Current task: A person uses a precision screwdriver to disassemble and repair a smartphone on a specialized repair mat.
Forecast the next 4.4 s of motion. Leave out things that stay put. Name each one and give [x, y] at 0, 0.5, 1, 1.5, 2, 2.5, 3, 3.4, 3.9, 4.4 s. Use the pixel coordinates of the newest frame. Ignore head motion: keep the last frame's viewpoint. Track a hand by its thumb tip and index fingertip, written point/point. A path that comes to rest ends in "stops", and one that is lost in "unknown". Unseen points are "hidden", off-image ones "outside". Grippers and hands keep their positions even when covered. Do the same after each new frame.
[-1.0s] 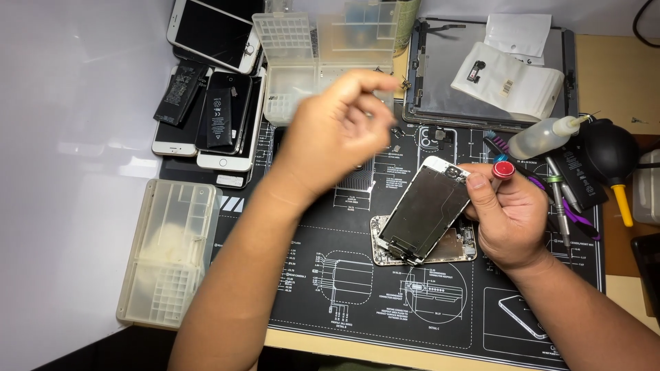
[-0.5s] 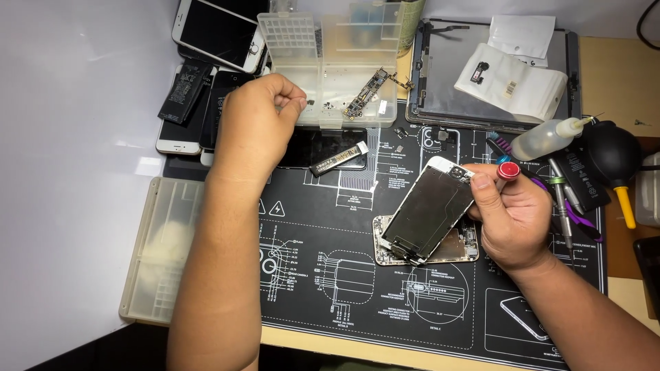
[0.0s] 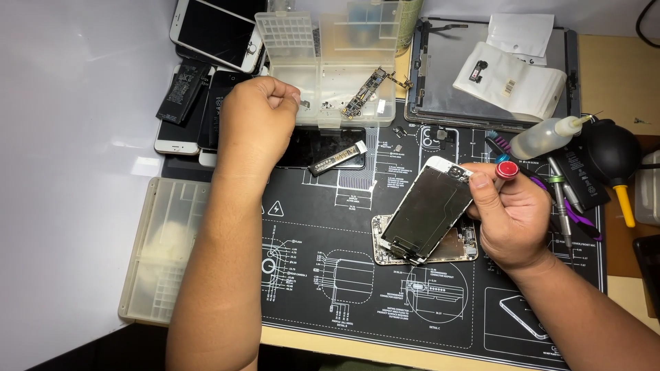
white-framed phone screen assembly: [428, 211] [428, 211] [430, 214] [440, 202] [462, 114] [441, 124] [459, 131] [454, 128] stops
red-capped precision screwdriver: [504, 174] [504, 175] [509, 178] [537, 176] [570, 203] [481, 238] [453, 225] [447, 218] [447, 218] [444, 208]
left hand: [292, 97]/[300, 103] [293, 100]/[296, 108] [438, 159]/[427, 127] [454, 168]/[457, 150] [402, 104]/[404, 68] [429, 156]/[444, 112] [439, 164]/[457, 122] [438, 160]/[451, 114] [436, 159]/[451, 118] [434, 163]/[455, 116]
right hand: [477, 179]/[460, 174] [478, 179]/[460, 172] [481, 182]/[458, 177] [509, 170]/[487, 156] [541, 189]/[515, 190] [450, 200]/[453, 194] [442, 195]/[435, 193] [457, 196]/[435, 197] [453, 192]/[435, 190] [444, 195]/[440, 187]

